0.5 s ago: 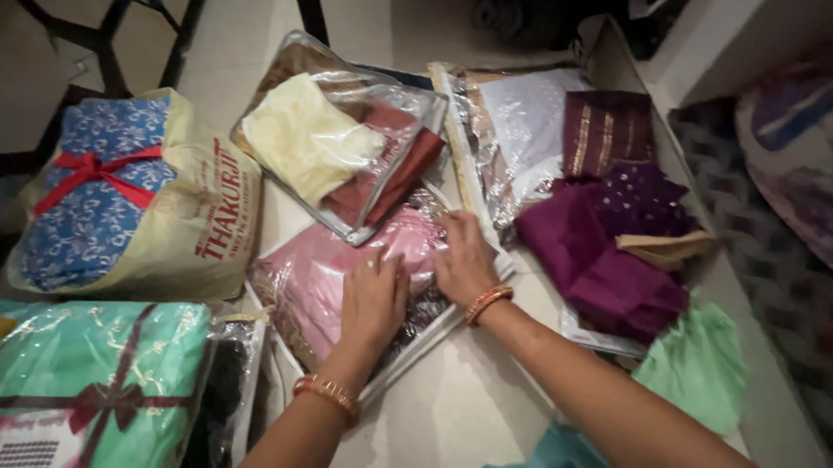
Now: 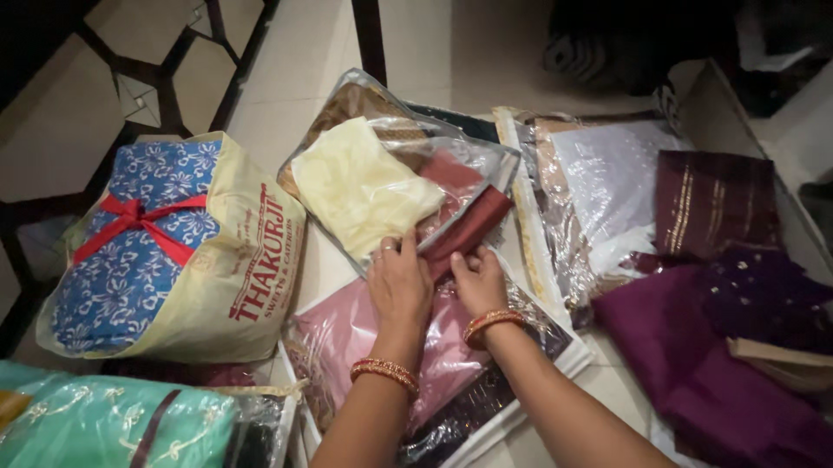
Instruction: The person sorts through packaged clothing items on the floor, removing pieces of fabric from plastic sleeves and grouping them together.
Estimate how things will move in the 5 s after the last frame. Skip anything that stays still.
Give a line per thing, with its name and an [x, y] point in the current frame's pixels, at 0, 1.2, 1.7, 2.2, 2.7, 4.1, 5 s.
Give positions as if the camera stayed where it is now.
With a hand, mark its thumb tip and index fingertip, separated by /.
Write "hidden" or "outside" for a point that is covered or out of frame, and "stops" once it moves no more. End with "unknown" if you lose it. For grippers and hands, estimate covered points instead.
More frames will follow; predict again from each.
clear plastic sleeve with grey trim: [397, 175] [494, 362] [491, 364] [492, 367] [487, 361] [505, 341] [510, 347]
pale yellow cloth: [362, 186] [458, 318] [433, 337] [454, 338] [405, 344] [503, 338] [485, 327]
rust-red folded cloth: [462, 208] [572, 429] [573, 426] [567, 439] [574, 416] [595, 454] [567, 465]
left hand: [418, 259]/[409, 228] [458, 345]/[424, 305] [440, 361]/[402, 316] [430, 359]/[386, 323] [395, 355]/[377, 319] [403, 352]/[373, 325] [389, 329]/[403, 314]
right hand: [455, 254]/[471, 245] [515, 368]/[545, 318] [498, 364]/[507, 342] [502, 344]/[560, 291] [435, 388]/[426, 369] [540, 357]/[541, 353] [505, 348]/[503, 338]

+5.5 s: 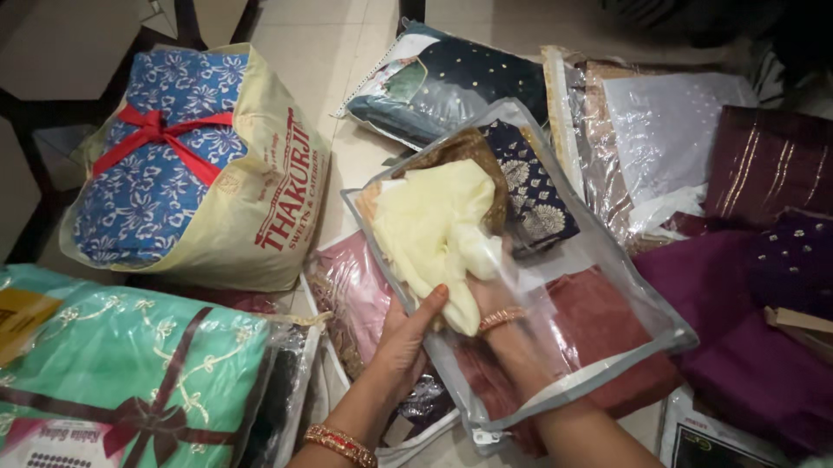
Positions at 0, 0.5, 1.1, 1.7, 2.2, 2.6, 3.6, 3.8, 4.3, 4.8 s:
clear plastic sleeve with grey trim: [514, 266] [515, 278] [500, 270] [499, 266] [507, 306] [496, 271] [490, 270] [482, 274] [478, 290] [478, 290]
pale yellow cloth: [436, 234] [469, 246] [428, 245] [444, 237] [443, 270] [430, 255] stops
rust-red folded cloth: [573, 351] [590, 391] [585, 365] [572, 394] [574, 410] [570, 329] [595, 335] [594, 386] stops
magenta folded cloth: [735, 331] [735, 331] [735, 331] [735, 331] [735, 331] [735, 331] [735, 331] [735, 331] [721, 320] [738, 425]
left hand: [440, 290]/[429, 269] [417, 282]/[440, 273] [393, 282]/[430, 277] [415, 271]/[416, 266] [523, 433]/[522, 338] [494, 413]/[516, 343] [480, 386]/[510, 338] [461, 386]/[492, 339] [507, 442]/[520, 363] [466, 365]/[496, 328]
right hand: [457, 263]/[477, 237] [540, 296]/[566, 269] [456, 296]/[452, 276] [571, 351]/[575, 307] [573, 341]/[583, 313] [535, 272]/[568, 251] [506, 362]/[505, 315] [548, 400]/[550, 379] [669, 342]/[718, 297] outside/[795, 351]

